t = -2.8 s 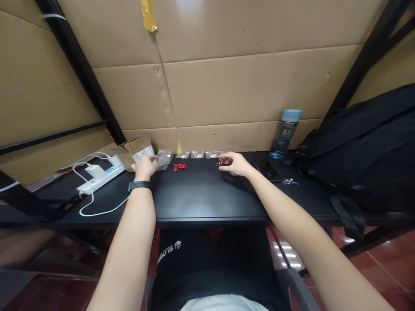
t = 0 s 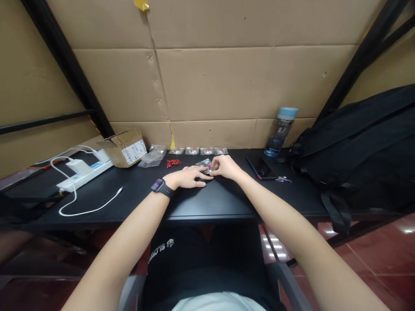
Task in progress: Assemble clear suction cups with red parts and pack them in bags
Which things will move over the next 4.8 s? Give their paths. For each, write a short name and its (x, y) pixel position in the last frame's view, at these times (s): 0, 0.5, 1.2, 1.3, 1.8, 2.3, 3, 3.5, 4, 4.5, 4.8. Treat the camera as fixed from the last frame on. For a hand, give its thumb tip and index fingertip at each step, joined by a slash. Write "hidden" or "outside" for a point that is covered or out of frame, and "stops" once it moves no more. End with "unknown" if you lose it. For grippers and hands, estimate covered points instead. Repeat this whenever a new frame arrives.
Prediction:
small clear plastic bag: (204, 166) (206, 166) (204, 171) (204, 170) (205, 166) (206, 164) (207, 168) (209, 161) (225, 147) (231, 150) (232, 149)
pair of clear suction cups with red parts: (210, 167) (209, 167) (207, 168) (206, 168) (206, 167) (206, 166) (207, 168) (209, 162) (226, 147) (231, 150) (232, 149)
left hand: (205, 185)/(213, 179) (203, 185)/(213, 180) (192, 172)/(206, 163) (195, 173)/(206, 158) (200, 170)/(197, 170) (200, 164)/(198, 155) (202, 171)/(205, 170) (203, 162)/(203, 164) (199, 162)/(200, 157) (198, 168)/(201, 168) (187, 163)/(190, 158)
right hand: (211, 175)/(214, 169) (212, 169)/(216, 164) (216, 170)/(212, 164) (212, 176)/(211, 167) (214, 170)/(215, 170) (214, 166)/(214, 156) (210, 173)/(206, 169) (208, 167)/(208, 160) (230, 147)/(232, 146) (236, 148)/(238, 147) (228, 164)/(227, 158)

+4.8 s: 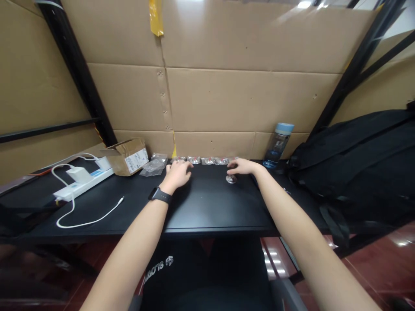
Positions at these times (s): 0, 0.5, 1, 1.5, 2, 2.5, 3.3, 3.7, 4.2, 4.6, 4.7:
clear suction cup: (231, 179) (229, 178) (230, 177) (228, 174) (213, 171) (209, 171) (208, 169) (208, 169) (210, 171) (210, 176) (211, 178)
small red plastic part: hidden hidden (180, 172) (187, 166) (203, 170) (206, 171) (205, 170) (206, 171) (208, 171) (209, 176) (211, 176)
left hand: (189, 173)/(192, 168) (179, 174)/(180, 171) (179, 171)/(180, 174) (187, 165)/(187, 166) (204, 171)/(204, 168) (207, 170)/(206, 172) (206, 169)/(205, 171) (206, 169)/(206, 171) (207, 170)/(207, 171) (208, 170)/(209, 169) (209, 175)/(211, 173)
right hand: (229, 175)/(228, 168) (232, 185)/(226, 175) (233, 184)/(227, 176) (229, 180)/(224, 173) (214, 178)/(211, 165) (208, 179)/(208, 165) (206, 178)/(208, 164) (208, 178)/(211, 165) (209, 172)/(209, 173) (212, 176)/(212, 178) (213, 177)/(212, 179)

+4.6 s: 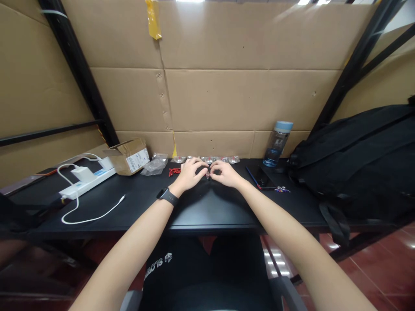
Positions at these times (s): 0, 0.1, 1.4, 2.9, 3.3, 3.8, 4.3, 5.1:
clear suction cup: hidden hidden (229, 178) (226, 172) (212, 167) (209, 169) (209, 169) (211, 176)
small red plastic part: hidden hidden hidden (195, 168) (205, 169) (206, 169) (207, 169) (206, 177)
left hand: (206, 169)/(208, 167) (208, 174)/(210, 171) (182, 173)/(182, 174) (198, 170)/(197, 170) (206, 170)/(206, 171) (207, 169)/(206, 170) (207, 169)/(207, 170) (203, 162)/(202, 164)
right hand: (211, 174)/(211, 177) (212, 176)/(211, 177) (231, 182)/(224, 175) (230, 178)/(223, 168) (214, 176)/(211, 162) (210, 177)/(210, 164) (210, 177)/(211, 164) (212, 177)/(210, 170)

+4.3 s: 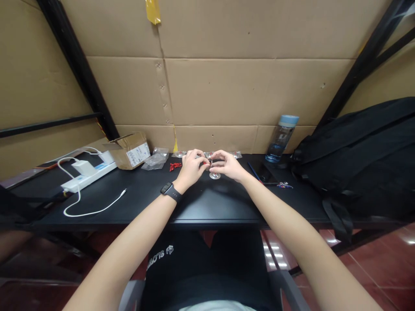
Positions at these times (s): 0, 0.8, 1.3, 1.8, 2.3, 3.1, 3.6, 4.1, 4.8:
clear suction cup: (215, 175) (215, 175) (215, 175) (214, 176) (216, 176) (213, 163) (209, 173) stops
small red plastic part: hidden hidden hidden hidden (217, 173) (214, 161) (211, 173) stops
clear suction cup: (210, 164) (212, 171) (212, 174) (207, 183) (203, 178) (206, 162) (207, 173) stops
small red plastic part: (208, 164) (207, 172) (210, 176) (207, 179) (202, 174) (204, 160) (205, 173) stops
left hand: (208, 164)/(208, 165) (204, 156)/(203, 159) (211, 177)/(212, 175) (207, 180)/(208, 179) (203, 173)/(203, 176) (203, 160)/(203, 161) (207, 174)/(206, 174) (207, 174)/(206, 173) (184, 157)/(183, 153)
right hand: (211, 172)/(213, 159) (214, 172)/(211, 165) (217, 173)/(210, 170) (214, 174)/(209, 171) (219, 174)/(219, 175) (215, 161)/(215, 165) (211, 173)/(212, 174) (212, 178)/(207, 170) (209, 180)/(210, 170)

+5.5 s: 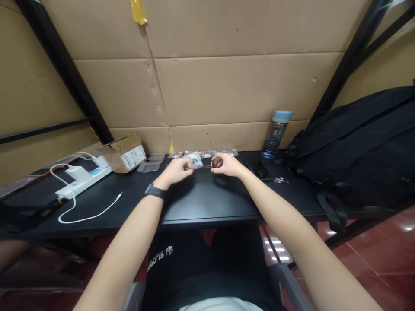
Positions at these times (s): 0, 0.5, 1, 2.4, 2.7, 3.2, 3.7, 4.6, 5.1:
clear suction cup: (212, 165) (220, 167) (216, 173) (208, 171) (205, 172) stops
clear suction cup: (211, 166) (218, 168) (215, 173) (206, 172) (204, 172) stops
small red plastic part: (207, 167) (216, 169) hidden (205, 173) hidden hidden hidden hidden hidden
small clear plastic bag: (195, 160) (207, 166) (203, 169) (204, 172) (206, 174) (203, 173) (206, 175) (205, 166) (203, 168)
left hand: (193, 170)/(193, 171) (208, 184)/(213, 179) (210, 187)/(215, 180) (205, 189)/(212, 184) (205, 189)/(211, 184) (191, 178)/(198, 173) unknown
right hand: (212, 172)/(212, 163) (221, 174)/(217, 167) (219, 177)/(217, 173) (210, 174)/(211, 168) (209, 172)/(211, 167) (209, 175)/(205, 168) (208, 172)/(206, 168) (212, 165)/(212, 168) (209, 167)/(210, 168)

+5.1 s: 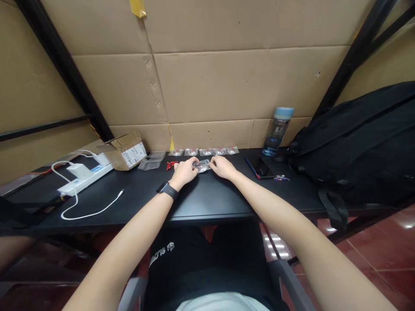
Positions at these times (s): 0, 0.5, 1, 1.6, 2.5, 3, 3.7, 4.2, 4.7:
clear suction cup: (204, 168) (203, 170) (207, 164) (194, 155) (190, 153) (190, 153) (190, 153) (190, 153) hidden
clear suction cup: (202, 168) (202, 170) (205, 164) (193, 155) (189, 153) (189, 153) (189, 153) (189, 153) hidden
small clear plastic bag: (204, 166) (202, 170) (205, 163) (195, 155) (190, 152) stops
clear suction cup: hidden hidden hidden (229, 170) (228, 168) (228, 169) (225, 166) (221, 164) (215, 157)
small red plastic part: hidden hidden hidden hidden hidden hidden (200, 171) (205, 168) (207, 159)
left hand: (195, 170)/(199, 165) (204, 173)/(199, 171) (199, 166)/(197, 167) (189, 157)/(187, 159) (176, 163)/(176, 162) (178, 157)/(178, 159) (198, 169)/(207, 167) (204, 167)/(204, 168) (207, 160)/(208, 159)
right hand: (209, 164)/(211, 166) (209, 171)/(203, 168) (207, 169)/(208, 162) (220, 156)/(219, 147) (228, 175)/(222, 166) (230, 174)/(224, 166) (227, 171)/(220, 164) (222, 169)/(218, 161) (216, 164)/(213, 153)

